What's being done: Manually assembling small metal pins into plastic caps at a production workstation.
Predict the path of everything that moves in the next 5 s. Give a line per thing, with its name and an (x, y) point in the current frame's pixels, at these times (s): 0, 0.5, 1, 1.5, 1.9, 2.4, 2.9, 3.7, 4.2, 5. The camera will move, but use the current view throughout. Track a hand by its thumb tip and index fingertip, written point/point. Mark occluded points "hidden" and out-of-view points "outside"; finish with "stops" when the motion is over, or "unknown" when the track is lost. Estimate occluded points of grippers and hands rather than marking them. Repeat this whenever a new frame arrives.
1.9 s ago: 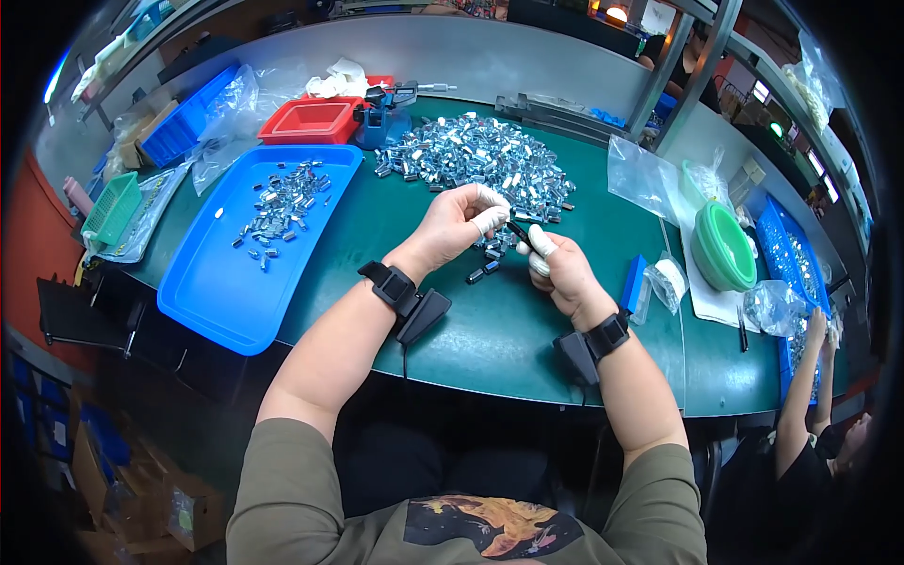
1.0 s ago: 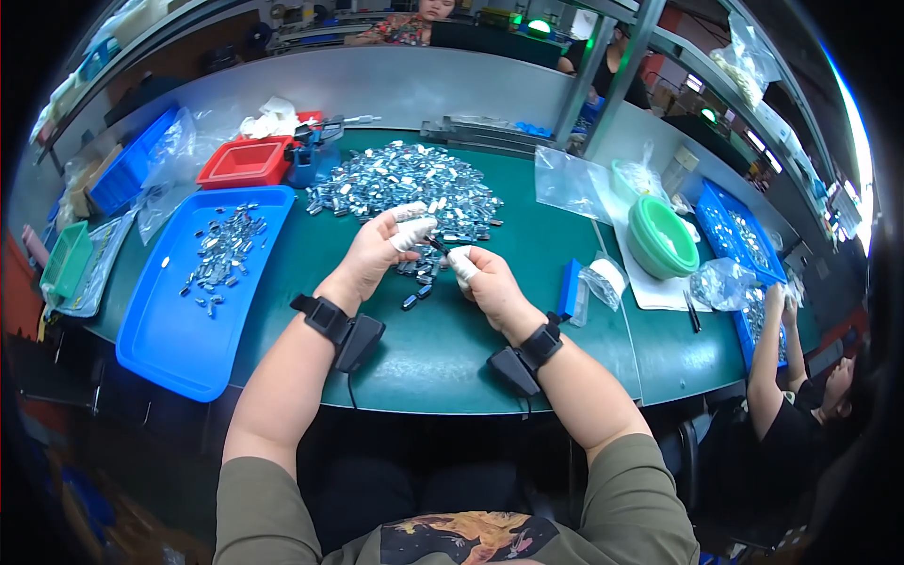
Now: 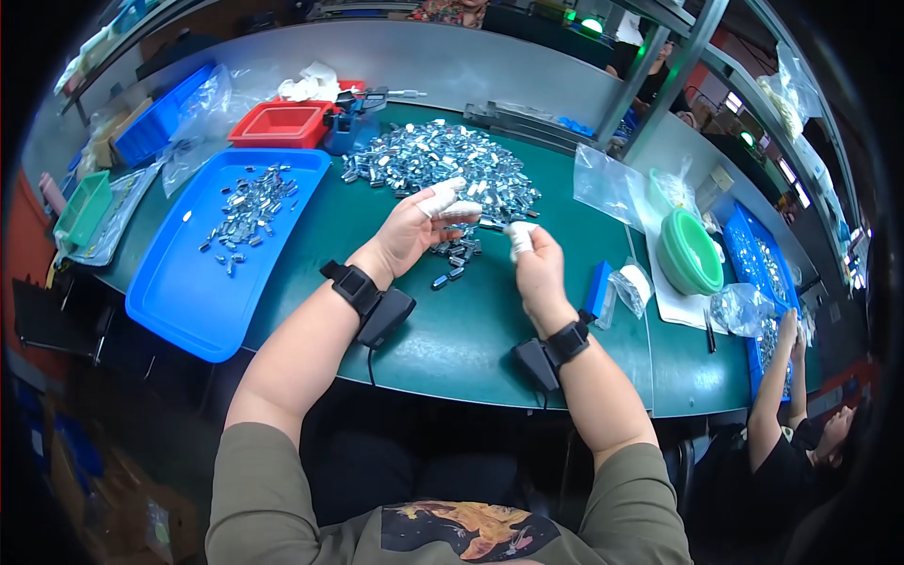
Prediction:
thin black hand tool: (493, 226) (499, 218) (522, 213) (498, 226) (491, 223) (485, 218) (489, 217) (483, 219) (483, 224) (498, 231)
small shiny metal cap: hidden hidden hidden hidden hidden hidden hidden (469, 203) (473, 214) (484, 214)
left hand: (445, 191)/(462, 181) (447, 193)/(464, 182) (450, 201)/(451, 188) (477, 235)/(468, 223) (465, 215)/(461, 209) (278, 161)/(265, 153) (464, 217)/(461, 202) (465, 205)/(473, 199) (468, 209)/(477, 202) (477, 212)/(486, 207)

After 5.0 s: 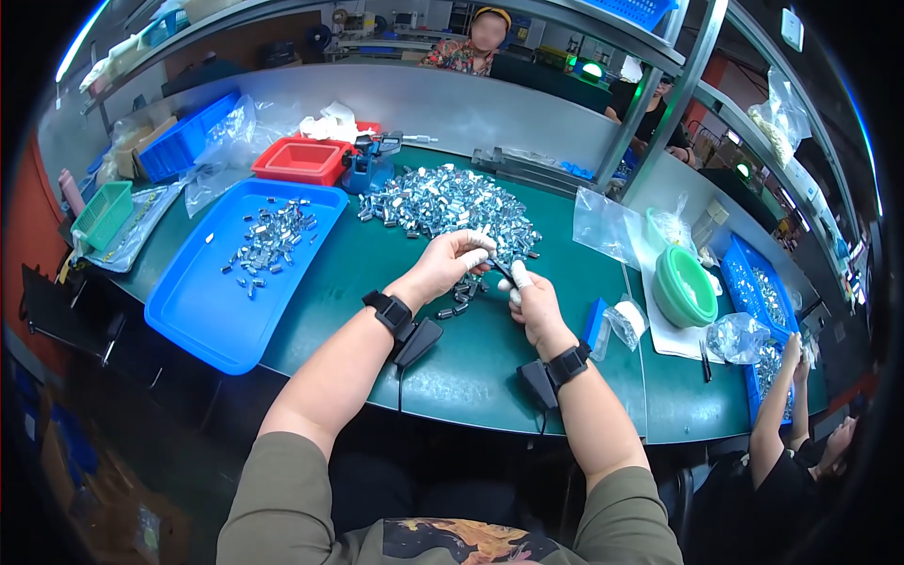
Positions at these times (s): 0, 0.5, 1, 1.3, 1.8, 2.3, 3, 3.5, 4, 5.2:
left hand: (484, 252)/(492, 247) (483, 247)/(490, 236) (485, 244)/(491, 233) (484, 241)/(490, 232) (488, 242)/(489, 235) (487, 244)/(490, 235) (488, 247)/(489, 237) (487, 245)/(486, 236) (488, 246)/(489, 246) (514, 271)/(505, 259)
right hand: (505, 274)/(502, 282) (512, 271)/(507, 282) (519, 263)/(509, 276) (519, 258)/(507, 271) (515, 262)/(506, 274) (518, 265)/(509, 277) (512, 263)/(504, 274) (507, 271)/(502, 279) stops

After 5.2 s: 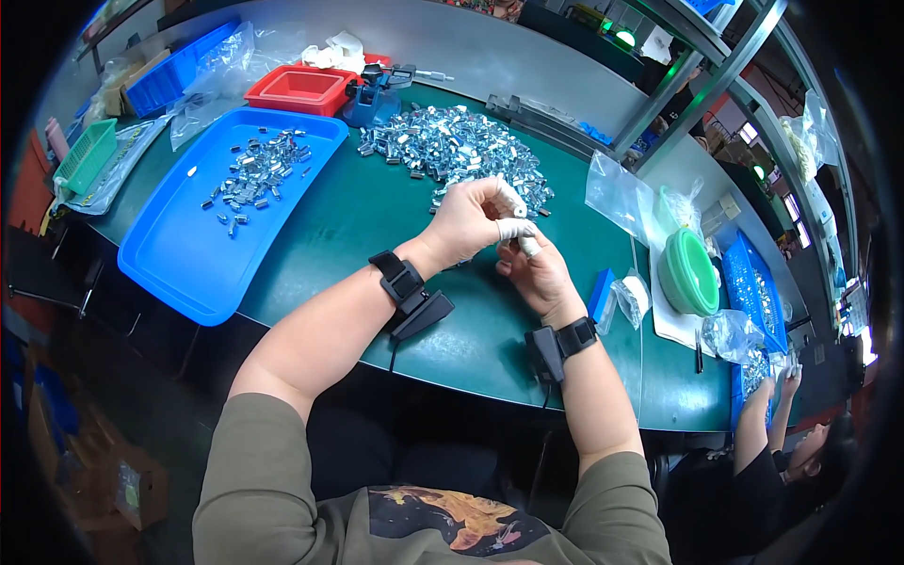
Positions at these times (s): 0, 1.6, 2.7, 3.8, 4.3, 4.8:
thin black hand tool: hidden (509, 228) (508, 209) (517, 208) (522, 200) (504, 209)
small shiny metal cap: hidden (504, 208) hidden hidden hidden (499, 188)
left hand: (529, 228)/(520, 214) (505, 202)/(506, 200) (479, 172)/(487, 170) (475, 168)/(490, 165) (474, 168)/(489, 167) (493, 186)/(501, 177)
right hand: (524, 230)/(512, 229) (521, 222)/(503, 239) (513, 222)/(510, 219) (526, 219)/(523, 214) (524, 221)/(521, 214) (514, 225)/(507, 224)

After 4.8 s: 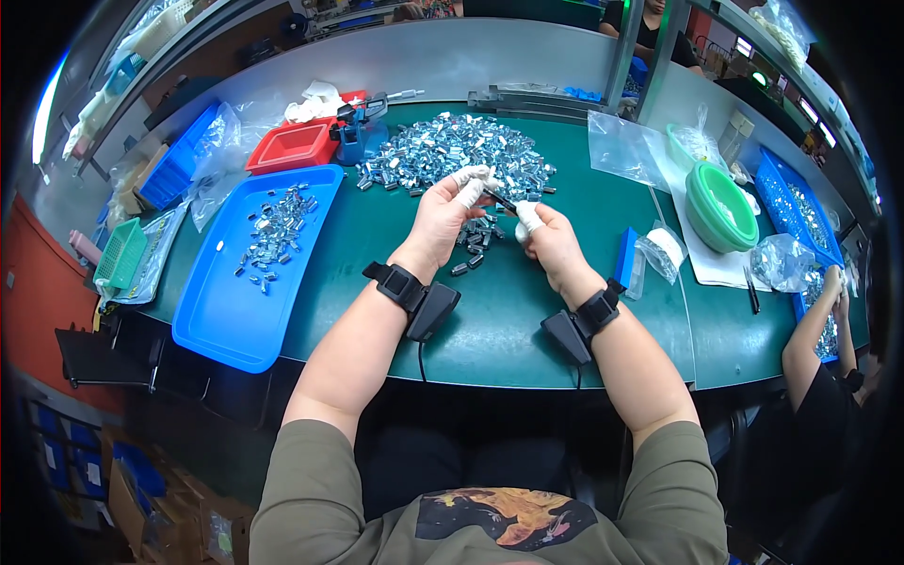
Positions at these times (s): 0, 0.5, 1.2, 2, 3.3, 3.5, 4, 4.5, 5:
left hand: (479, 183)/(487, 171) (412, 156)/(417, 164) (427, 200)/(418, 191) (482, 183)/(486, 177) (480, 184)/(483, 177) (483, 188)/(487, 177) stops

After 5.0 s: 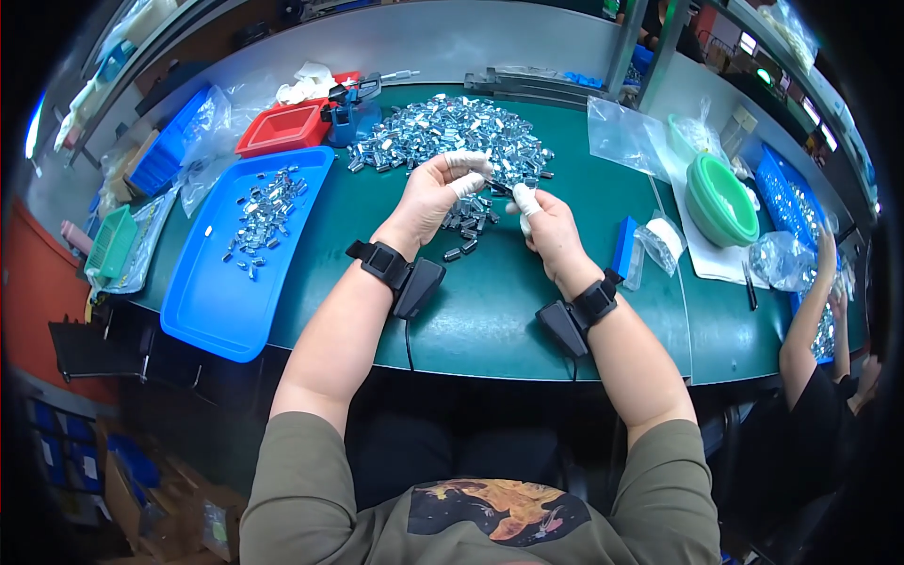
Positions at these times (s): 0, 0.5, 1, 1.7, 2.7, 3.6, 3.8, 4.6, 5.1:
left hand: (480, 178)/(485, 160) (476, 180)/(475, 148) (474, 183)/(477, 164) (467, 172)/(466, 151) (472, 176)/(472, 155) (476, 179)/(480, 163) (477, 178)/(478, 165) (475, 173)/(481, 178) (481, 174)/(489, 177)

